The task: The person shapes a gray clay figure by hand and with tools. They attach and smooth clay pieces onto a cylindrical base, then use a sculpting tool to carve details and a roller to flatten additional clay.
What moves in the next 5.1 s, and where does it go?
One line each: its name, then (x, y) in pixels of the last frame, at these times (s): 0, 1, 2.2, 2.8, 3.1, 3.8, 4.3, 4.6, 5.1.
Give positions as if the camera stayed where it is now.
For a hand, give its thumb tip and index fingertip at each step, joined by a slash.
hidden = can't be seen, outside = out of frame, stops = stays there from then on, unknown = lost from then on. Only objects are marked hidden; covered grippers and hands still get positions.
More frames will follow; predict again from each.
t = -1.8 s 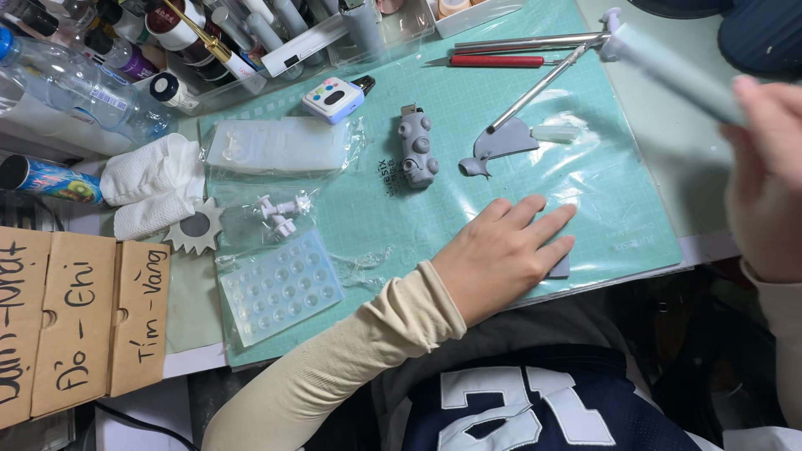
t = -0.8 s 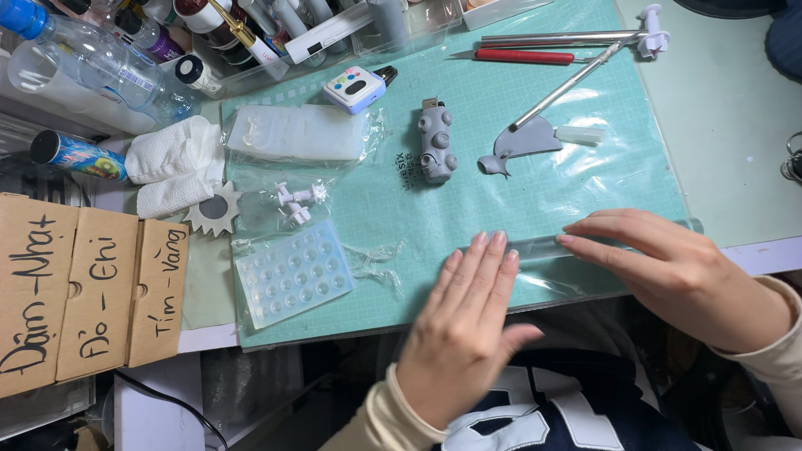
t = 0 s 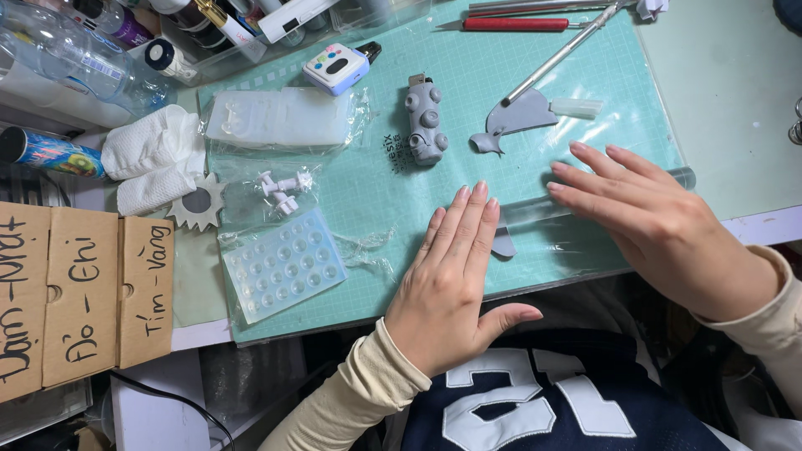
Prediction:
clear acrylic roller: (566, 204) (576, 238) (578, 243) (572, 259) (570, 126) (545, 92) (542, 99) (589, 113) outside
flat gray clay piece: (503, 243) (496, 246) (497, 251) (513, 270) (474, 150) (464, 116) (406, 85) (397, 68) (408, 67)
left hand: (541, 320)/(486, 201) (549, 429)/(494, 273) (548, 440)/(492, 280) (502, 307)/(506, 260) (504, 192)/(499, 119) (469, 122)/(458, 102) (396, 54)/(410, 59) (352, 33)/(392, 51) (389, 50)/(406, 45)
right hand: (594, 211)/(553, 183) (610, 286)/(575, 245) (616, 291)/(584, 252) (621, 279)/(615, 236) (601, 146)/(584, 111) (568, 111)/(558, 83) (570, 128)/(559, 80) (638, 102)/(612, 64) outside

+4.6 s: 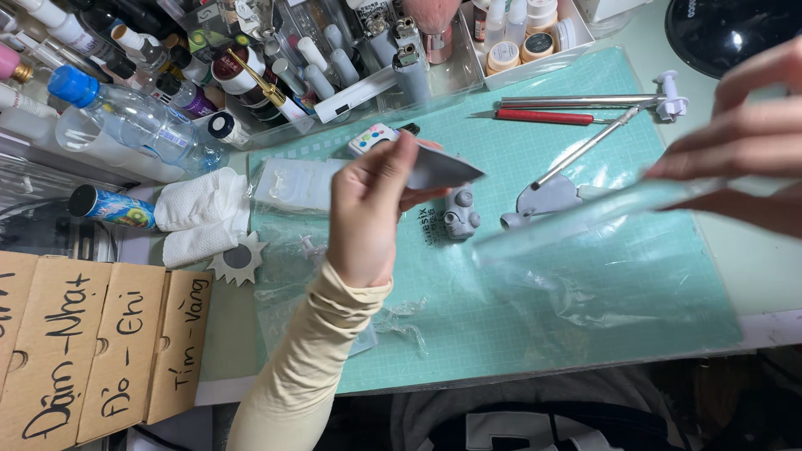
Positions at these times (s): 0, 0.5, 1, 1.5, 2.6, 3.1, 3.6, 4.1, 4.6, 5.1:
clear acrylic roller: (612, 208) (606, 82) (560, 66) stops
flat gray clay piece: (439, 169) (449, 169) (475, 179) (586, 107) (647, 147) (602, 208) (570, 224) (572, 233) (594, 261) (617, 263)
lighter covered in gray clay: (460, 210) (460, 210) (460, 210) (460, 210) (492, 217) (466, 192) (476, 192) (480, 188) (474, 183) (482, 192)
left hand: (402, 140)/(434, 153) (433, 155)/(446, 148) (470, 182)/(467, 161) (476, 211)/(414, 117) (515, 308)/(449, 134) (515, 293)/(410, 149) (518, 284)/(443, 145) (524, 282)/(449, 142) (518, 282)/(439, 161) (522, 289)/(449, 166)
right hand: (659, 202)/(633, 170) (638, 97)/(648, 63) (553, 146)/(545, 121) (611, 118)/(621, 115) (655, 137)/(631, 115) (614, 188)/(606, 174) (570, 239)/(558, 176) (582, 252)/(552, 194) (603, 304)/(598, 262) (604, 271)/(589, 240)

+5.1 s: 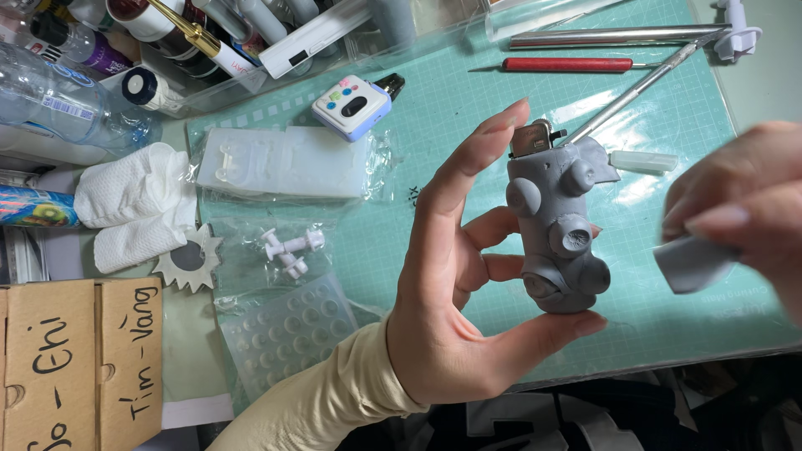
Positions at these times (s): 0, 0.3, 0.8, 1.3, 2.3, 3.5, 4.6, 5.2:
flat gray clay piece: (693, 261) (649, 231) (637, 236) (641, 246) (610, 267) (610, 283) (614, 265) (614, 262)
lighter covered in gray clay: (555, 220) (557, 213) (569, 220) (569, 221) (564, 216) (574, 221) (567, 221) (579, 217)
left hand: (587, 330)/(487, 163) (582, 327)/(495, 137) (577, 327)/(520, 150) (578, 322)/(535, 160) (574, 302)/(509, 131) (589, 309)/(530, 145) (577, 297)/(525, 135) (586, 302)/(522, 139)
right hand: (670, 268)/(655, 230) (664, 249)/(633, 196) (642, 248)/(619, 159) (639, 266)/(611, 157) (629, 287)/(616, 211) (643, 318)/(632, 270) (622, 282)/(634, 185) (626, 270)/(634, 131)

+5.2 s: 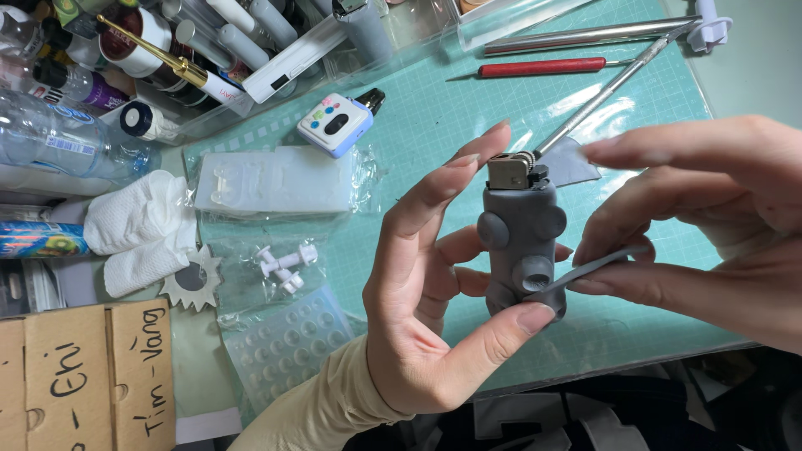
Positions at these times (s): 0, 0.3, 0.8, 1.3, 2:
flat gray clay piece: (581, 272) (581, 266) (566, 262) (568, 260) (562, 250)
lighter covered in gray clay: (523, 238) (530, 229) (525, 224) (520, 217) (526, 223)
left hand: (543, 317)/(465, 167) (545, 312)/(465, 146) (543, 305)/(446, 143) (537, 303)/(440, 150) (540, 299)/(435, 151)
right hand: (597, 278)/(588, 145) (605, 280)/(562, 172) (588, 264)/(571, 151) (587, 254)/(609, 143) (582, 247)/(598, 134)

